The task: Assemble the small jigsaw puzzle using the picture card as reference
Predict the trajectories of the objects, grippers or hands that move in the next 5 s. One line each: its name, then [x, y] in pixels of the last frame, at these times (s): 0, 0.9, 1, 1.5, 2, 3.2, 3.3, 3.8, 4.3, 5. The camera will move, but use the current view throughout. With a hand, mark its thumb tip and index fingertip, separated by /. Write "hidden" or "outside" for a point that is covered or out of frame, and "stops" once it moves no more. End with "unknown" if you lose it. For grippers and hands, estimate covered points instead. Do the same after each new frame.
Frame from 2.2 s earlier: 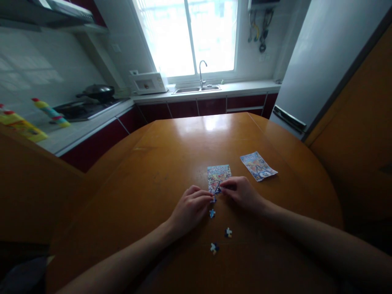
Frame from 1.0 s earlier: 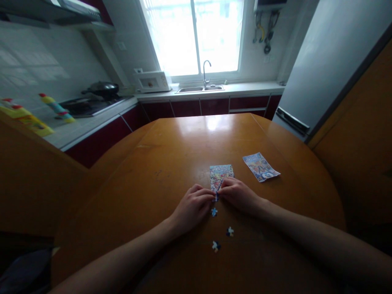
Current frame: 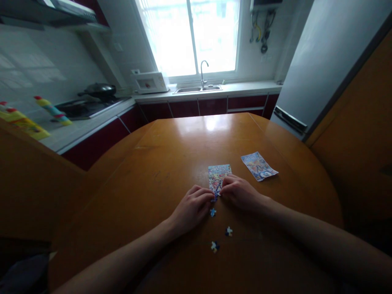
right hand: [224, 192]/[221, 198] [225, 189]/[221, 192] [223, 192]/[220, 194] [221, 195]/[220, 197] [222, 195]/[221, 197] [222, 189]/[224, 191] [222, 192]/[224, 192] [221, 192]/[224, 195] [215, 201]/[217, 210] [216, 200]/[215, 200]

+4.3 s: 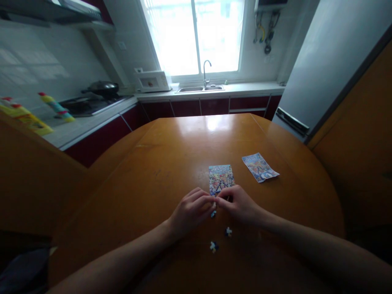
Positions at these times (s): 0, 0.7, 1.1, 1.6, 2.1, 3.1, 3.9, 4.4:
blue and white jigsaw piece: [215, 199] [213, 197] [215, 196] [227, 193] stops
left hand: [214, 206]/[216, 204] [212, 200]/[214, 196] [216, 198]/[215, 195] [228, 195]/[227, 191] [229, 196]/[228, 191] [223, 193]/[229, 192] [219, 192]/[230, 192] [217, 190]/[229, 190]
right hand: [215, 201]/[217, 210] [216, 200]/[215, 200] [228, 178]/[226, 182] [233, 176]/[232, 180] [232, 178]/[231, 184] [239, 188]/[231, 193] [240, 186]/[230, 191] [239, 189]/[230, 195]

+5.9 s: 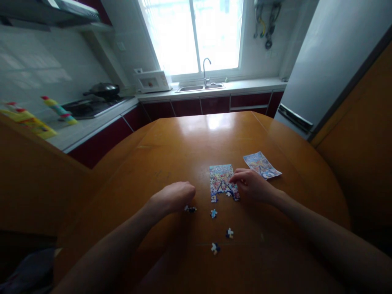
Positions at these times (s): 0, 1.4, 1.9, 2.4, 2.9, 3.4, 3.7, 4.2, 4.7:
purple and white jigsaw piece: [187, 208] [214, 189] [217, 194] [217, 194] [219, 194] [219, 194] [219, 194] hidden hidden
left hand: [183, 202]/[185, 205] [216, 186]/[216, 187] [215, 193]/[213, 194] [216, 193]/[212, 193] [217, 192]/[212, 192] [219, 191]/[213, 192] [217, 182]/[210, 188] [212, 173]/[206, 183] [213, 174]/[206, 183]
right hand: [237, 181]/[230, 186] [222, 194]/[221, 198] [222, 196]/[221, 201] [224, 195]/[221, 202] [229, 189]/[222, 195] [226, 194]/[221, 200] [231, 183]/[223, 187] [220, 201]/[215, 203] [219, 214]/[216, 215]

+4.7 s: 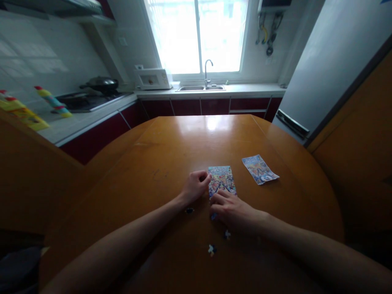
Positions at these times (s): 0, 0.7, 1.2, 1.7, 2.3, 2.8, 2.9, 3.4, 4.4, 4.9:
light blue jigsaw piece: [213, 216] [219, 200] [224, 189] [223, 185] [222, 194] stops
left hand: [212, 175]/[204, 184] [213, 174]/[211, 182] [224, 191]/[224, 189] [222, 185]/[219, 185] [217, 192]/[220, 196] [217, 195]/[221, 201] [217, 195]/[220, 202] [218, 195]/[221, 199] [213, 193]/[222, 195] [209, 180]/[216, 182]
right hand: [216, 215]/[213, 217] [223, 204]/[221, 209] [223, 189]/[227, 187] [223, 189]/[223, 188] [225, 196]/[226, 199] [223, 197]/[224, 201] [223, 197]/[224, 201] [228, 195]/[224, 199] [232, 190]/[223, 195] [235, 179]/[229, 181]

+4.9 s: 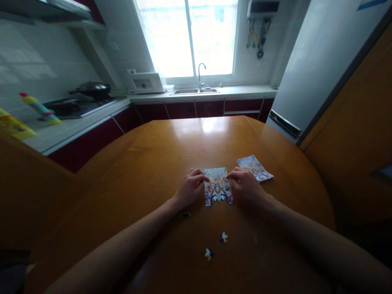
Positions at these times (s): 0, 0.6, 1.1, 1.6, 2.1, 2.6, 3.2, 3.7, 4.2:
white and navy jigsaw piece: [224, 237] [224, 237] [224, 237] [224, 238] [199, 252] [199, 255] [217, 193] [217, 190] [216, 189]
left hand: [204, 183]/[211, 185] [198, 177]/[202, 177] [182, 213]/[184, 217] [203, 195]/[199, 200] [205, 190]/[203, 195] [207, 192]/[204, 197] [211, 184]/[212, 186] [217, 194]/[218, 188] [217, 194]/[215, 190]
right hand: [230, 180]/[225, 182] [225, 185]/[220, 186] [222, 205]/[220, 208] [228, 242]/[224, 243] [225, 215]/[220, 219] [200, 264]/[204, 255] [215, 194]/[217, 201] [216, 190]/[218, 197] [220, 191]/[218, 189]

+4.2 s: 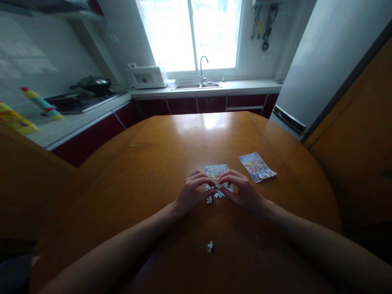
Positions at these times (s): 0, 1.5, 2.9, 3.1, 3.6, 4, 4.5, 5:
white and navy jigsaw piece: [217, 186] [213, 198] [214, 199] [214, 199] [214, 199] [214, 199] hidden hidden
dark jigsaw piece with pale tips: [186, 212] [186, 212] [186, 212] [186, 212] [187, 212] [198, 207] [213, 198] [216, 198]
left hand: [218, 191]/[216, 187] [212, 196]/[212, 194] [211, 192]/[214, 193] [197, 191]/[196, 193] [183, 208]/[184, 211] [193, 204]/[195, 209] [215, 196]/[213, 196] [215, 197]/[214, 199]
right hand: [221, 188]/[219, 186] [217, 201]/[218, 207] [229, 185]/[223, 190] [229, 184]/[224, 189] [230, 183]/[224, 188] [226, 185]/[222, 188] [218, 198]/[215, 199] [222, 199]/[221, 202]

